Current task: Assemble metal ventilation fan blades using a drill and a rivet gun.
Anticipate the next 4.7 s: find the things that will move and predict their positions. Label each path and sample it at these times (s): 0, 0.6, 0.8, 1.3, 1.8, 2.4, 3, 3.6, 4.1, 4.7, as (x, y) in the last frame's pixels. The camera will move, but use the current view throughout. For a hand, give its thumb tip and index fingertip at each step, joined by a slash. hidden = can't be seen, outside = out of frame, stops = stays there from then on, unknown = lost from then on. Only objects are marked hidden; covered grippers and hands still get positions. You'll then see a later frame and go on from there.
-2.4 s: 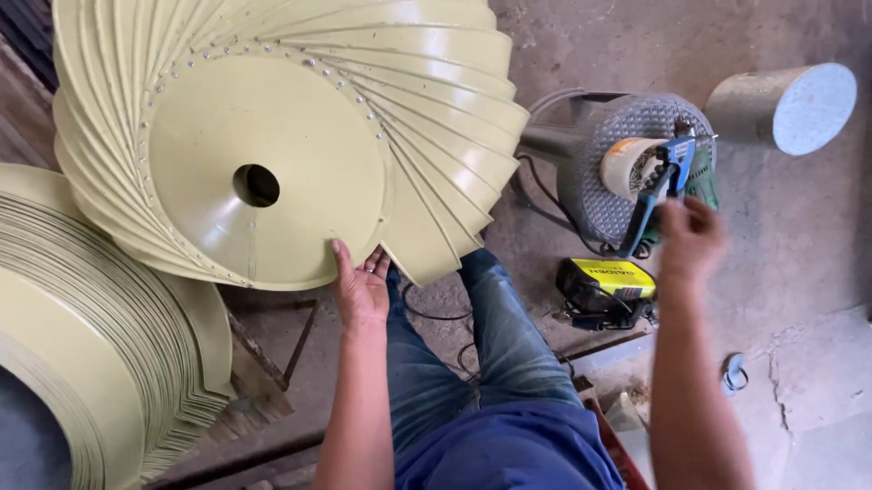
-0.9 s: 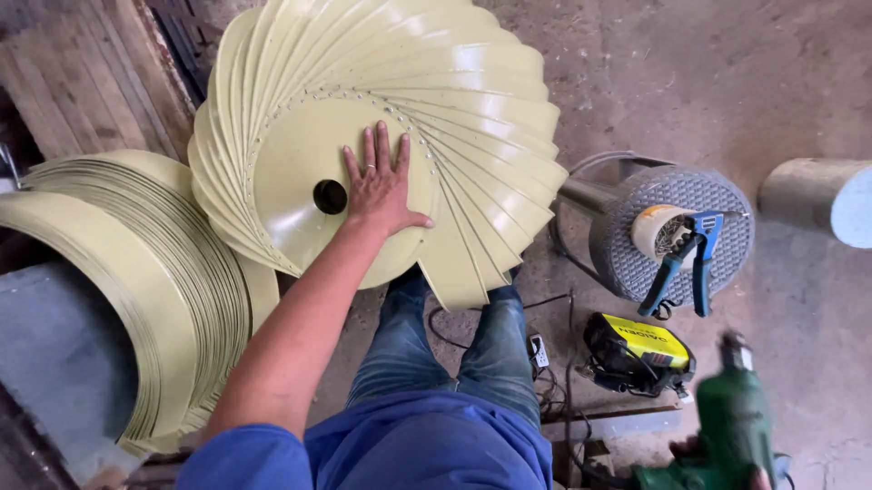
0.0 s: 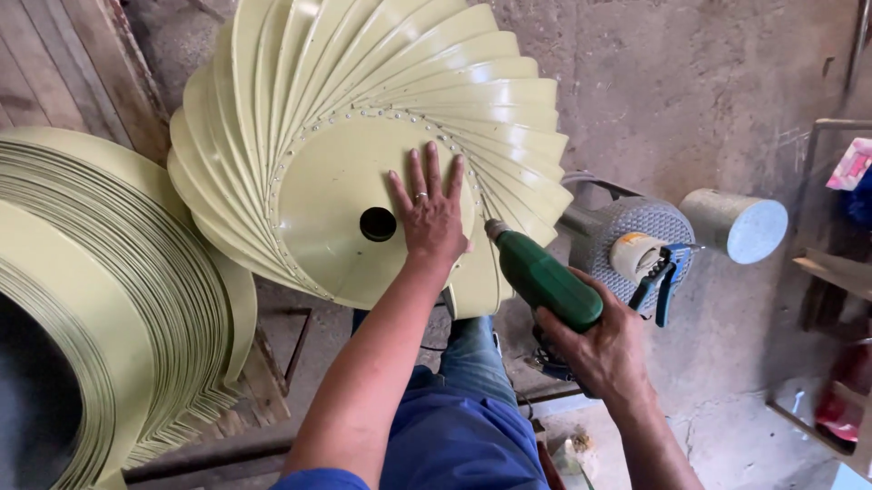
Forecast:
green electric drill: (548, 282) (544, 277) (539, 271) (527, 259) (518, 259) (512, 268) (511, 269) (507, 263) (499, 254) (586, 309)
left hand: (467, 247)/(457, 154) (455, 238)/(456, 155) (451, 230)/(455, 153) (451, 228)/(456, 153) (450, 226)/(454, 152) (453, 233)/(453, 154) (452, 236)/(452, 155) (455, 239)/(447, 154) (450, 234)/(446, 152) (465, 248)/(455, 152)
right hand: (545, 314)/(570, 270) (540, 305)/(565, 265) (536, 298)/(560, 258) (519, 290)/(549, 246) (515, 293)/(540, 244) (506, 309)/(530, 255) (507, 307)/(530, 253) (504, 300)/(526, 246) (493, 291)/(513, 238) (593, 347)/(617, 295)

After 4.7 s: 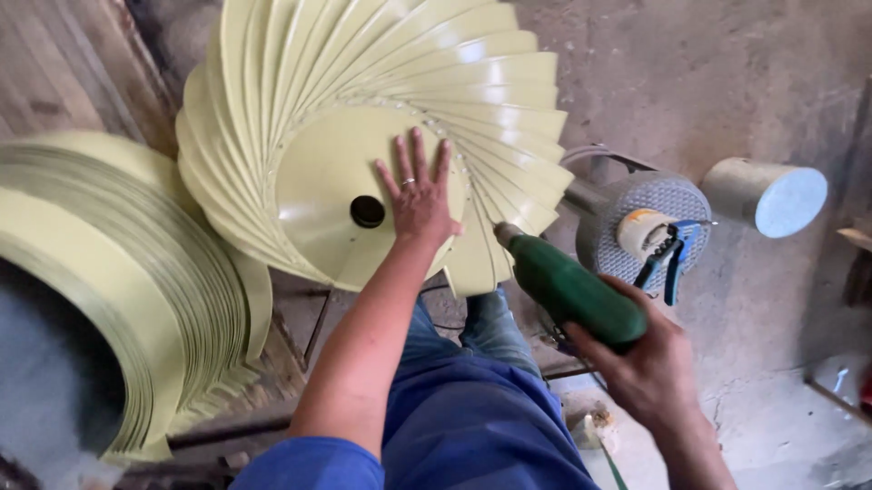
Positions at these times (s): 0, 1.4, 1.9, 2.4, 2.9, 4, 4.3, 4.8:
green electric drill: (575, 293) (683, 241) (690, 257) stops
blue hand rivet gun: (673, 253) (673, 253) (670, 259) (507, 268) (492, 265) (502, 256) (499, 260) (490, 252)
left hand: (460, 232)/(444, 135) (433, 242)/(393, 140) (454, 240)/(427, 139) (455, 235)/(435, 138) (446, 223)/(436, 136) (481, 212)/(431, 147) (483, 215)/(436, 144) (488, 212)/(443, 144)
right hand: (579, 331)/(606, 278) (698, 244)/(699, 256) (646, 257)/(687, 255) (521, 268)/(505, 244) (496, 242)/(485, 235) (472, 221)/(489, 220) (480, 240)/(495, 226) (475, 272)/(486, 257)

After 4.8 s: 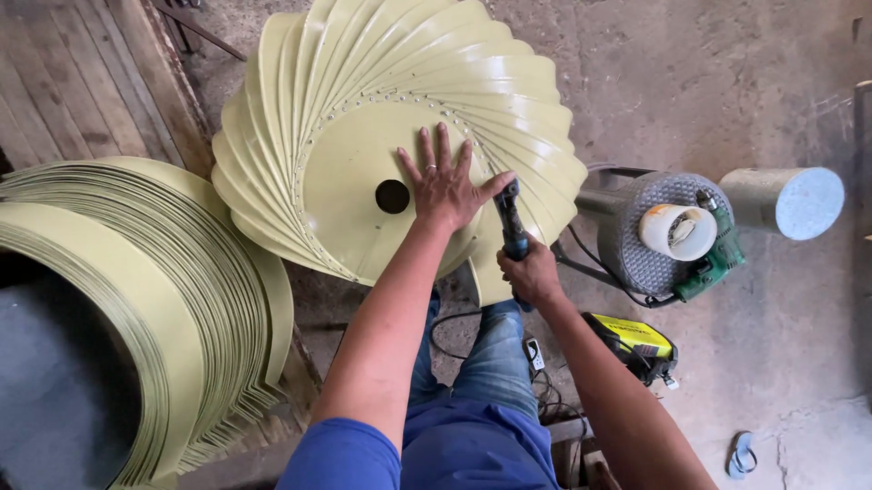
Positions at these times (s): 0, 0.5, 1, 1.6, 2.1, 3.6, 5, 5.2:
blue hand rivet gun: (514, 231) (513, 240) (513, 236) (500, 224) (560, 251) (567, 281) (513, 260) (507, 254)
left hand: (510, 180)/(464, 136) (510, 183)/(467, 139) (505, 178)/(469, 141) (505, 175)/(468, 137) (564, 297)/(537, 277) (583, 331)/(554, 313) (495, 338)/(461, 326) (493, 333)/(459, 325)
right hand: (500, 254)/(509, 243) (502, 266)/(505, 266) (510, 261)/(531, 247) (492, 256)/(504, 250) (563, 289)/(547, 280) (583, 267)/(568, 262) (621, 326)/(625, 318) (617, 344)/(623, 337)

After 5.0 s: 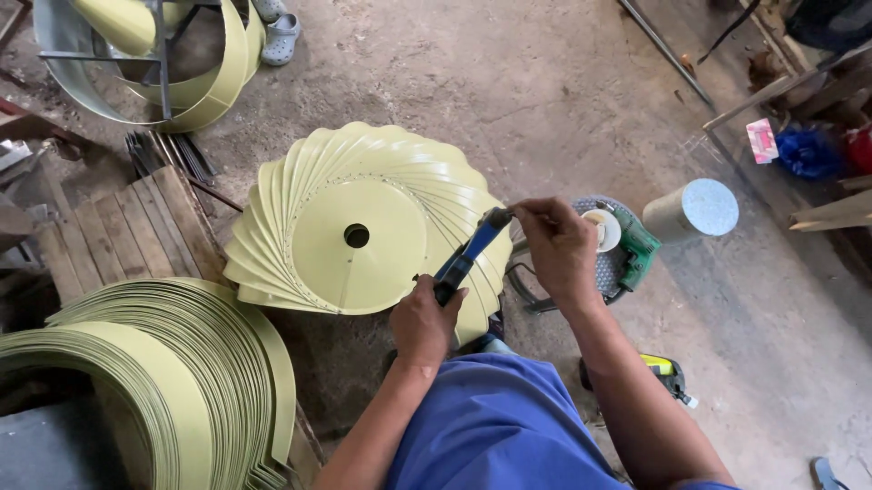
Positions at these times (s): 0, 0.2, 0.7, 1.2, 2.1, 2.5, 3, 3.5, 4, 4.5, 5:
blue hand rivet gun: (470, 252) (464, 249) (465, 253) (463, 251) (492, 240) (477, 253) (474, 253) (492, 244) (493, 254) (592, 268) (604, 251)
left hand: (465, 292)/(437, 293) (463, 289)/(435, 292) (469, 288)/(444, 290) (475, 288)/(447, 292) (500, 195)/(477, 171) (511, 199)/(454, 171) (520, 209)/(463, 185) (517, 279)/(475, 295) (505, 274)/(490, 305) (462, 377)/(438, 378) (462, 399)/(441, 403)
right hand: (521, 213)/(522, 208) (514, 213)/(515, 207) (520, 207)/(523, 200) (525, 223)/(524, 193) (489, 259)/(480, 245) (480, 275)/(473, 256) (470, 278)/(462, 261) (516, 273)/(517, 255) (579, 225)/(522, 209) (589, 238)/(618, 228) (587, 233)/(622, 220)

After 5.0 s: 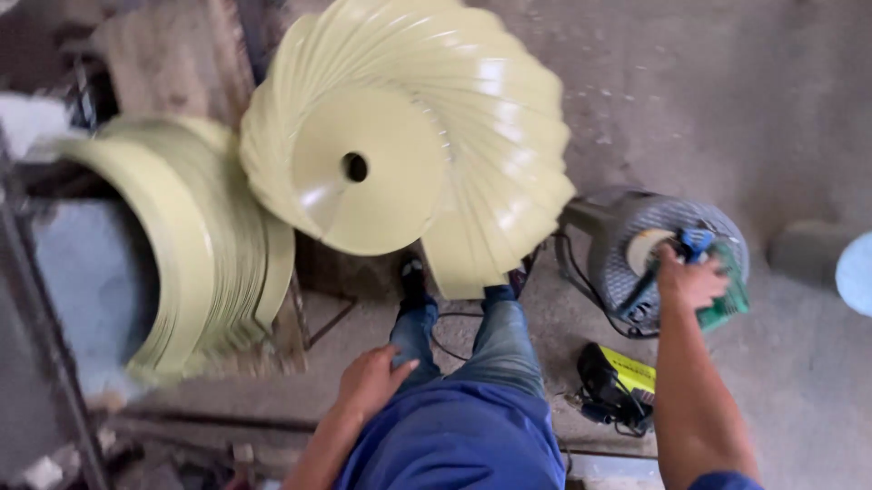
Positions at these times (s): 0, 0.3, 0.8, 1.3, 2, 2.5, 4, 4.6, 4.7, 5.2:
blue hand rivet gun: (681, 259) (662, 262) (705, 283) stops
curved pale yellow metal blade: hidden hidden hidden hidden (162, 192) (504, 258) (436, 287) stops
left hand: (415, 364)/(398, 352) (371, 365)/(358, 356) (199, 297)/(169, 293) (189, 299)/(155, 299) (196, 328)/(199, 335) (381, 374)/(389, 366) (384, 251)/(395, 251) stops
right hand: (665, 247)/(722, 253) (616, 276)/(651, 271) (433, 321)/(446, 313) (421, 331)/(431, 329) (352, 313)/(369, 303) (509, 226)/(508, 223) (437, 265)/(467, 225) (434, 258)/(463, 215) stops

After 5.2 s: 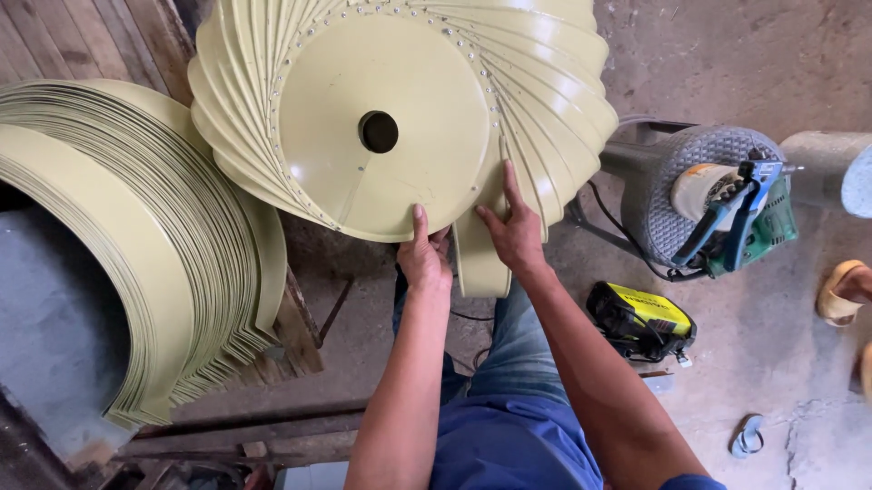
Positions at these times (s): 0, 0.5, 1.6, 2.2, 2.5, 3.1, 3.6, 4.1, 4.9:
green electric drill: (770, 220) (770, 220) (770, 220) (770, 220) (770, 220) (770, 220) (770, 220) (770, 220) (733, 238)
curved pale yellow metal blade: (480, 249) (478, 252) (469, 253) (477, 238) (484, 231) (483, 241) (482, 249) (491, 239) (490, 232)
left hand: (417, 209)/(416, 204) (418, 208)/(421, 206) (413, 209)/(418, 206) (416, 209)/(420, 206) (417, 210)/(418, 206) (417, 213)/(419, 210) (419, 213)/(425, 213) (420, 215)/(424, 214) (404, 269)/(391, 283)
right hand: (478, 213)/(511, 158) (479, 208)/(511, 155) (476, 209)/(506, 154) (495, 223)/(537, 172) (540, 270)/(569, 246) (494, 249)/(529, 228) (497, 250)/(515, 230) (535, 255)/(558, 240) (720, 251)/(731, 246)

